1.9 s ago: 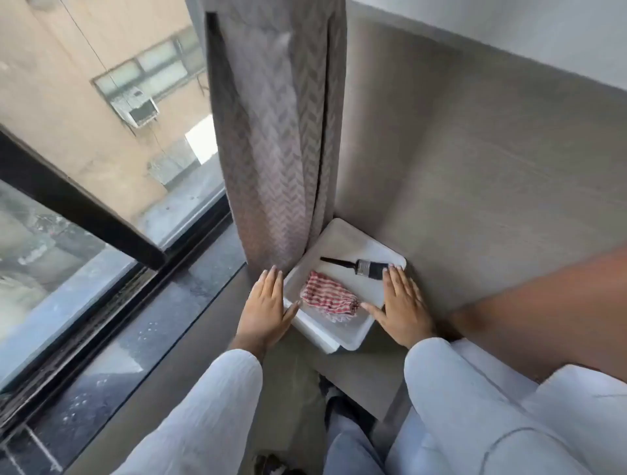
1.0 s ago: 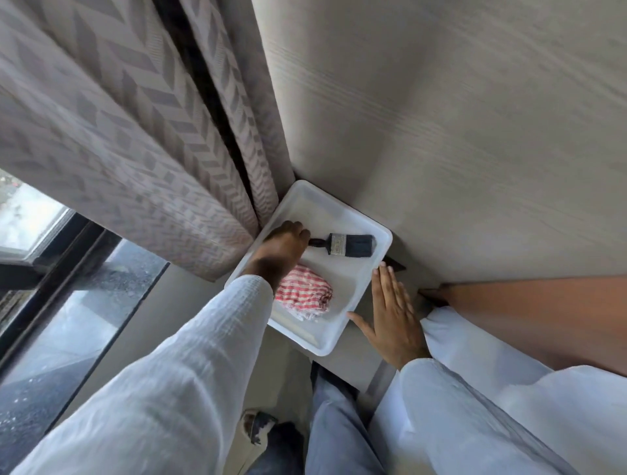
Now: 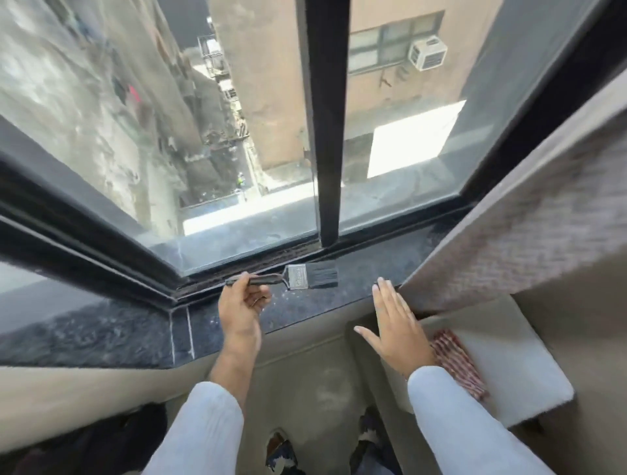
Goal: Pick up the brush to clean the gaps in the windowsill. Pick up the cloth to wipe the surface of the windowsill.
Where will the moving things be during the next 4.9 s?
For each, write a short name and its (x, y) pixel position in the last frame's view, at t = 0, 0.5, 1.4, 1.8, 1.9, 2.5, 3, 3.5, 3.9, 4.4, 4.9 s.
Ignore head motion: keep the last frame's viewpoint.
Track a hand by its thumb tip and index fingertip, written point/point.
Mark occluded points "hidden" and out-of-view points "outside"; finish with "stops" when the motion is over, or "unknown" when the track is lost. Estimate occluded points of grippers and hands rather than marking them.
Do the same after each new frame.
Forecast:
black paintbrush: (289, 277) (278, 252) (169, 292) (270, 266) (297, 259) (250, 266) (172, 299) (368, 247) (383, 253) stops
left hand: (247, 276)/(249, 280) (266, 255)/(274, 259) (183, 290)/(181, 288) (275, 287)/(283, 279) (290, 286)/(303, 273) (244, 273)/(245, 267) (169, 310)/(173, 305) (360, 253)/(352, 255) (369, 261)/(361, 262) (394, 302)/(381, 307) (444, 340)/(454, 328)
right hand: (355, 324)/(377, 286) (334, 312)/(362, 274) (336, 313)/(363, 276) (336, 313)/(364, 274) (335, 313)/(364, 274) (336, 315)/(363, 275) (336, 314)/(365, 276) (350, 330)/(379, 291) (351, 330)/(378, 289) (418, 383)/(440, 349) (487, 420)/(521, 404)

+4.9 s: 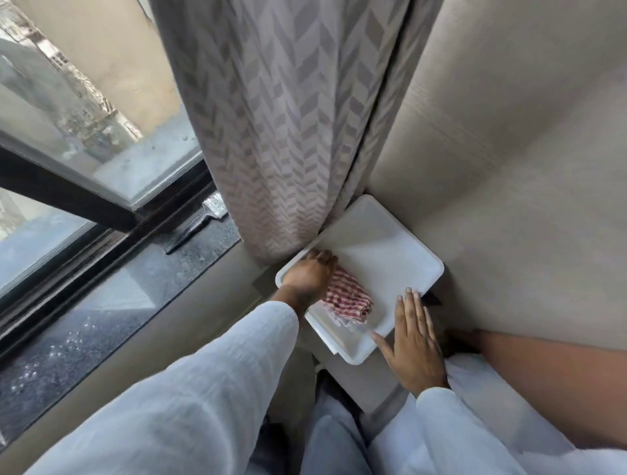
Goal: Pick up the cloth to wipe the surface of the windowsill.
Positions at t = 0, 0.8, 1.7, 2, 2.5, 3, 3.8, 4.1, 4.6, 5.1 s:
red and white checkered cloth: (343, 295) (188, 291) (16, 304) outside (73, 247) outside (63, 293) outside (8, 328) (143, 389)
left hand: (325, 271)/(333, 253) (185, 299)/(183, 282) (19, 317)/(30, 299) outside (97, 270)/(100, 245) outside (90, 295)/(112, 291) outside/(11, 352) (47, 346)/(42, 324) (149, 384)/(158, 371)
right hand: (375, 333)/(404, 301) (198, 301)/(182, 289) (187, 320)/(194, 264) (187, 322)/(191, 262) (184, 318)/(187, 257) (181, 316)/(186, 253) (183, 316)/(184, 253) (184, 316)/(186, 252) (184, 318)/(187, 253) (183, 310)/(184, 254)

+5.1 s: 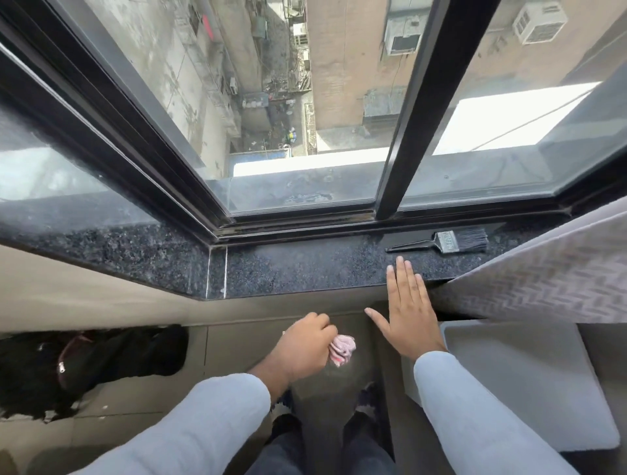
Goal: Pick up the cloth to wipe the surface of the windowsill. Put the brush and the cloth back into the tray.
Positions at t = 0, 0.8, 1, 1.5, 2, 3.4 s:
black paintbrush: (440, 243) (440, 243) (440, 243) (440, 243) (440, 243) (523, 362)
red and white checkered cloth: (336, 349) (518, 400) (503, 398) (494, 383) stops
left hand: (321, 341)/(327, 336) (490, 396)/(496, 393) (469, 400)/(477, 394) (381, 300)/(377, 268) (333, 285)/(309, 254) (327, 290)/(306, 256)
right hand: (371, 309)/(396, 270) (507, 447)/(546, 444) (505, 446)/(545, 442) (398, 334)/(427, 297) (392, 284)/(408, 261) (530, 377)/(532, 367)

